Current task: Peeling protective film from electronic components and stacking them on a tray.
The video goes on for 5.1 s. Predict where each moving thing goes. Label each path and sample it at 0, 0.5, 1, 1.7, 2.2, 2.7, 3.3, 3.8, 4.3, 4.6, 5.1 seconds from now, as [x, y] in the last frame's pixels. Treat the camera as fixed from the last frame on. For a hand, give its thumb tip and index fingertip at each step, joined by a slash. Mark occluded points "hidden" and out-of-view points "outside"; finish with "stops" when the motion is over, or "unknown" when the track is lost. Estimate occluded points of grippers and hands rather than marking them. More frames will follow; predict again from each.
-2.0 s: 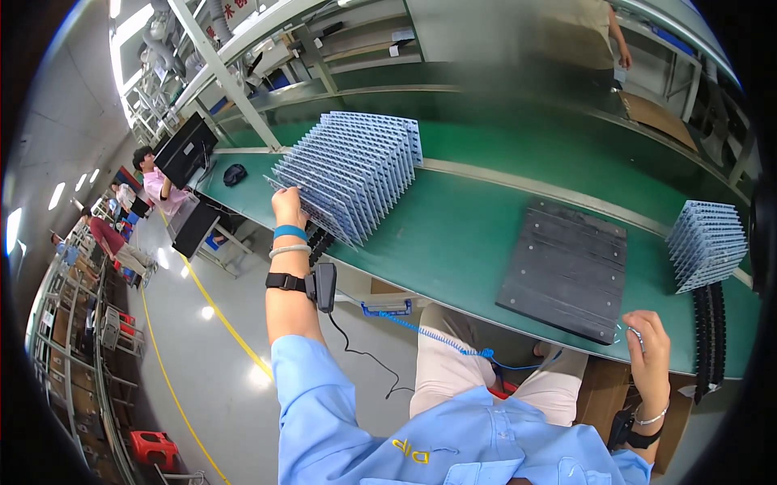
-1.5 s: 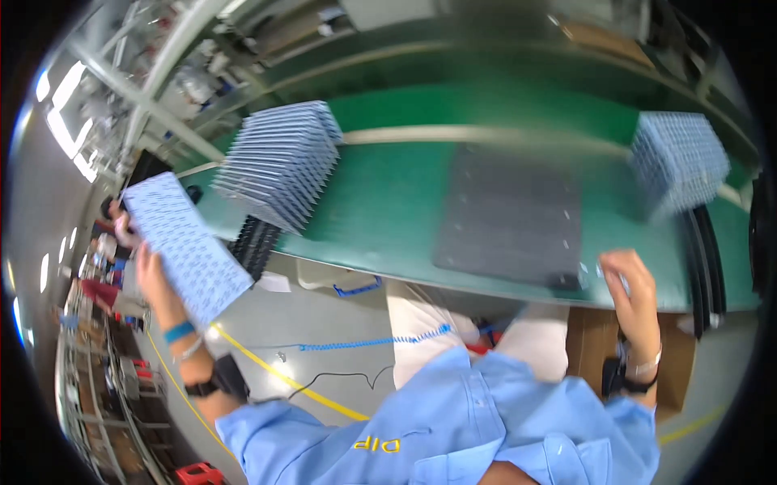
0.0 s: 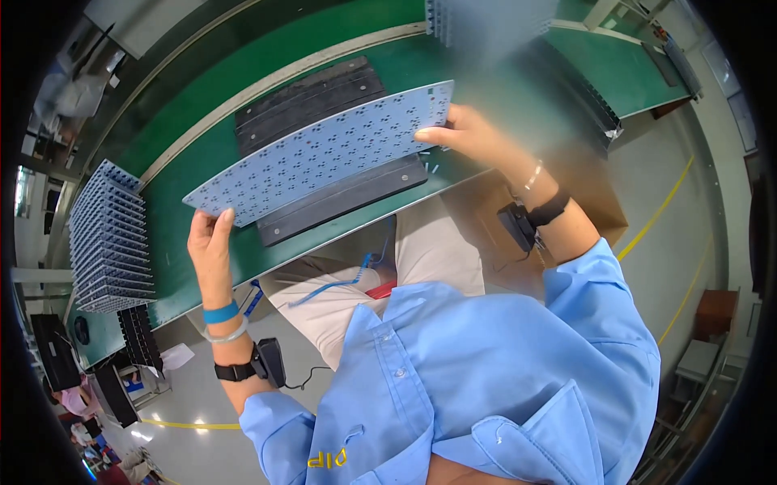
light blue keyboard circuit board: [322, 150] [317, 156] [318, 156] [256, 131] [177, 143] [273, 126] [336, 139] [341, 145] [337, 145] [339, 149] [345, 137]
long thin board edge strip: hidden hidden hidden [351, 189] [494, 111] hidden hidden hidden hidden hidden hidden
left hand: [230, 214]/[226, 205] [234, 208]/[231, 204] [236, 203]/[235, 200] [186, 215]/[190, 208] [153, 262]/[156, 253] [190, 218]/[193, 212] [227, 208]/[228, 208] [236, 206]/[235, 207] [244, 201]/[243, 199] [249, 204]/[246, 205] [252, 183]/[248, 189]
right hand: [421, 132]/[412, 121] [432, 129]/[425, 119] [436, 130]/[433, 120] [437, 147]/[437, 137] [583, 135]/[577, 133] [639, 215]/[638, 206] [437, 114]/[435, 108] [455, 119]/[454, 111] [462, 119]/[456, 106] [465, 122]/[460, 109] [446, 114]/[452, 117]

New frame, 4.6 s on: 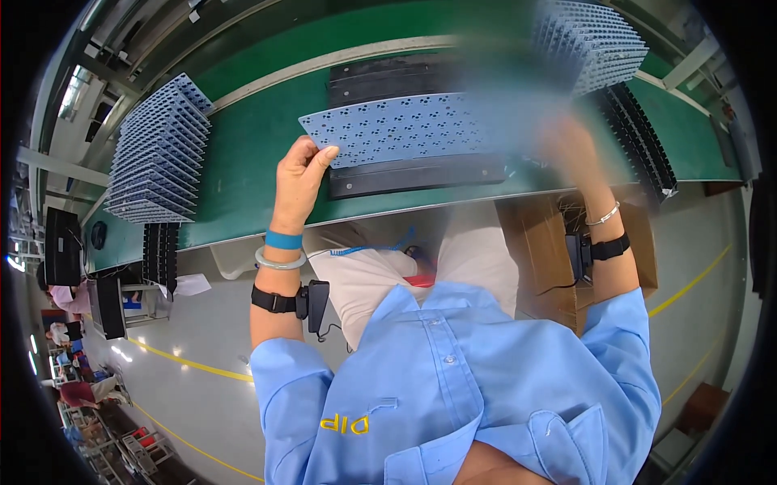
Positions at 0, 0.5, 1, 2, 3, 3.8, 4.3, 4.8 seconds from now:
light blue keyboard circuit board: [425, 126] [438, 117] [430, 91] [403, 59] [397, 48] [294, 81] [357, 78] [458, 77]
left hand: [334, 151]/[329, 152] [338, 135]/[330, 140] [331, 128]/[333, 132] [330, 138]/[335, 134] [345, 136]/[353, 128] [272, 172]/[265, 163] [278, 162]/[281, 154] [345, 129]/[349, 124]
right hand: [538, 130]/[535, 119] [523, 120]/[526, 124] [526, 79]/[522, 78] [452, 95]/[442, 107] [380, 154]/[380, 159] [595, 203]/[600, 187] [721, 145]/[726, 138] [567, 121]/[590, 98]

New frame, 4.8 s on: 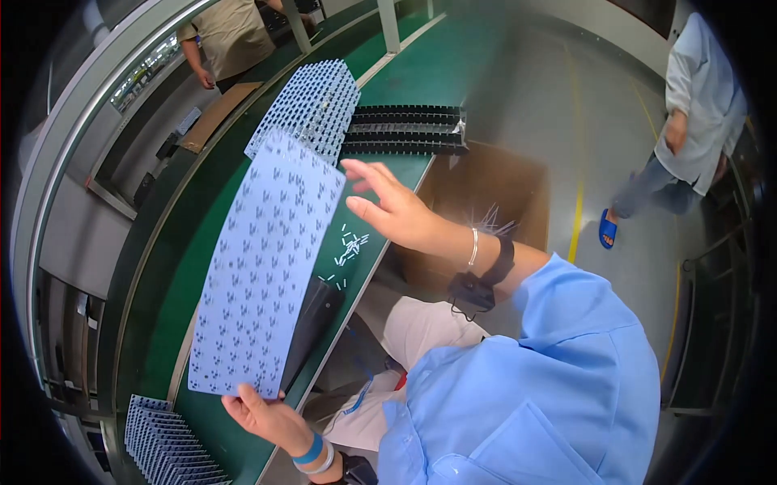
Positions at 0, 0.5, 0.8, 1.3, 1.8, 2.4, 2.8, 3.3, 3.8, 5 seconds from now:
light blue keyboard circuit board: [261, 267] [377, 174] [344, 75] [349, 116] [339, 121] [337, 124] [336, 123] [312, 137] [312, 137] hidden
left hand: [238, 389]/[238, 381] [370, 286]/[376, 268] [318, 319]/[310, 301] [275, 386]/[268, 374] [277, 392]/[269, 377] [276, 393]/[270, 376] [277, 393]/[270, 376] [279, 395]/[271, 380] outside outside
right hand: [347, 209]/[344, 165] [369, 150]/[355, 150] [379, 91]/[358, 80] [346, 102]/[331, 102] [343, 109]/[330, 109] [339, 108]/[325, 110] [335, 107]/[325, 106] [332, 110]/[327, 108] [350, 302]/[333, 306] [316, 330]/[292, 323]

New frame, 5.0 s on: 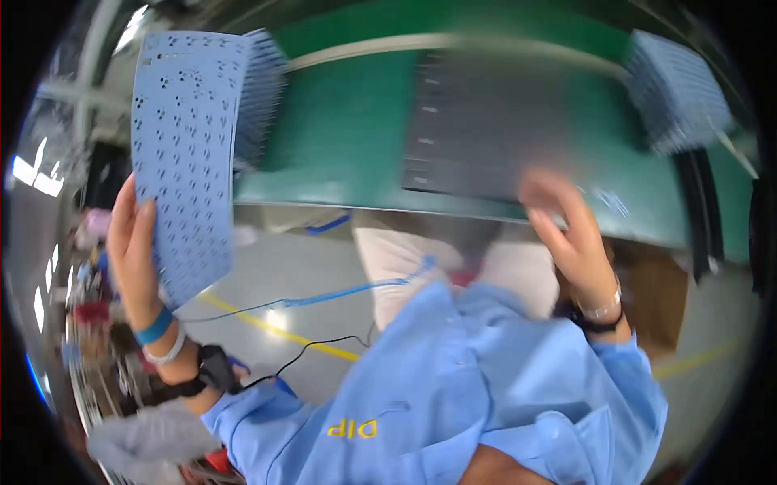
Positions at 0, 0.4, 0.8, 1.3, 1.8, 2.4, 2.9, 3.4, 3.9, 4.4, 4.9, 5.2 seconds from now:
light blue keyboard circuit board: [188, 158] [527, 154] [503, 139] [499, 124] [502, 125] [433, 83] [367, 46] [417, 65] [521, 124] [531, 127] [540, 133] [537, 133]
long thin board edge strip: hidden hidden hidden hidden [492, 174] [509, 175] [641, 192] hidden hidden hidden hidden hidden
left hand: [151, 190]/[149, 160] [461, 139]/[500, 120] [358, 116]/[355, 71] [383, 113]/[387, 97] [400, 113]/[400, 114] [315, 118]/[316, 109] [278, 133]/[280, 126] [292, 138]/[296, 131] [356, 134]/[357, 129] [379, 132]/[380, 128] [391, 129]/[392, 125] [396, 132]/[396, 128]
right hand: [541, 219]/[540, 189] [606, 172]/[610, 136] [607, 161]/[601, 154] [603, 140]/[593, 134] [593, 133]/[583, 128] [590, 170]/[588, 159] [688, 263]/[689, 259] [698, 364]/[702, 362] [644, 155]/[637, 128] [651, 162]/[647, 150] [660, 175]/[659, 165] [658, 177]/[656, 165]

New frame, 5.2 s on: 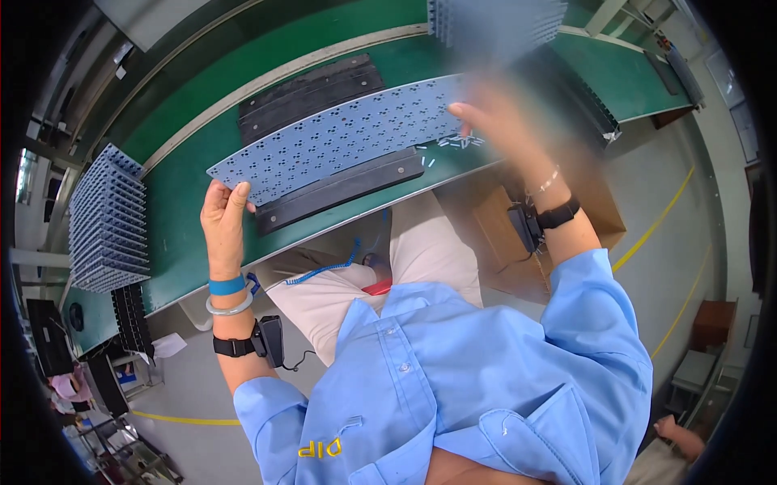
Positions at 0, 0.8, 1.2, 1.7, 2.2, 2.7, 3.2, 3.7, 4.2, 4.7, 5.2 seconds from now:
light blue keyboard circuit board: [344, 133] [338, 138] [351, 128] [336, 108] [265, 88] [278, 100] [208, 143] [203, 173] [236, 148] [281, 119] [501, 122]
left hand: [245, 180]/[245, 177] [252, 173]/[254, 172] [261, 159]/[258, 163] [246, 152]/[250, 154] [208, 185]/[212, 166] [217, 231]/[226, 208] [181, 264]/[179, 247] [180, 283]/[176, 266] unknown
right hand: [452, 108]/[452, 101] [456, 105]/[452, 95] [437, 103]/[436, 103] [432, 67]/[428, 63] [354, 107]/[346, 110] [359, 154]/[359, 161] [315, 165]/[319, 152] [289, 190]/[290, 177] [444, 138]/[445, 128] [415, 111]/[400, 110] [547, 130]/[530, 110]

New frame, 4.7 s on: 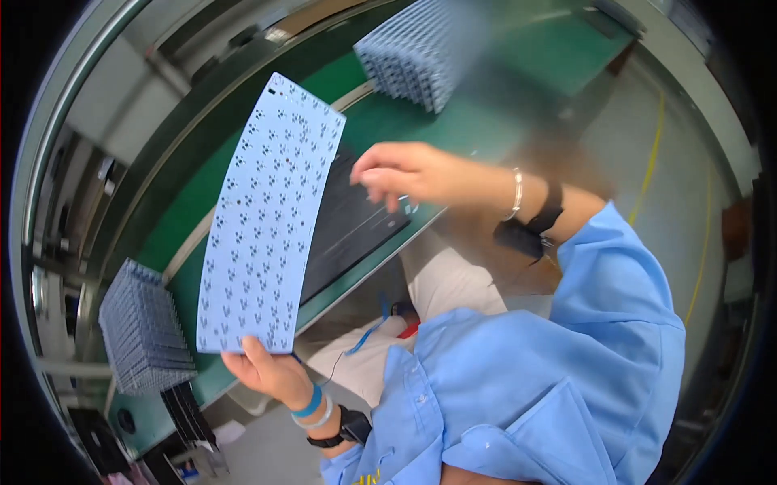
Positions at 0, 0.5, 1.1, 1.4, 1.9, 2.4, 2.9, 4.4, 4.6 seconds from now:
light blue keyboard circuit board: [267, 216] [452, 157] [491, 65] [471, 58] [463, 57] [460, 61] [442, 57] stops
light blue keyboard circuit board: [155, 376] [155, 376] [155, 376] [155, 376] [155, 376] [155, 376] [155, 376] [151, 380] [139, 403]
left hand: [241, 338]/[229, 321] [444, 297]/[453, 285] [284, 288]/[283, 278] [285, 289]/[284, 279] [287, 290]/[286, 279] [290, 291]/[289, 279] [283, 298]/[283, 286] [122, 396]/[121, 393] [113, 428]/[109, 422]
right hand: [372, 180]/[361, 181] [490, 150]/[472, 135] [495, 32]/[481, 30] [474, 29]/[462, 28] [471, 33]/[459, 31] [468, 33]/[458, 33] [464, 34]/[451, 25] [364, 300]/[351, 299] [366, 296]/[351, 295]

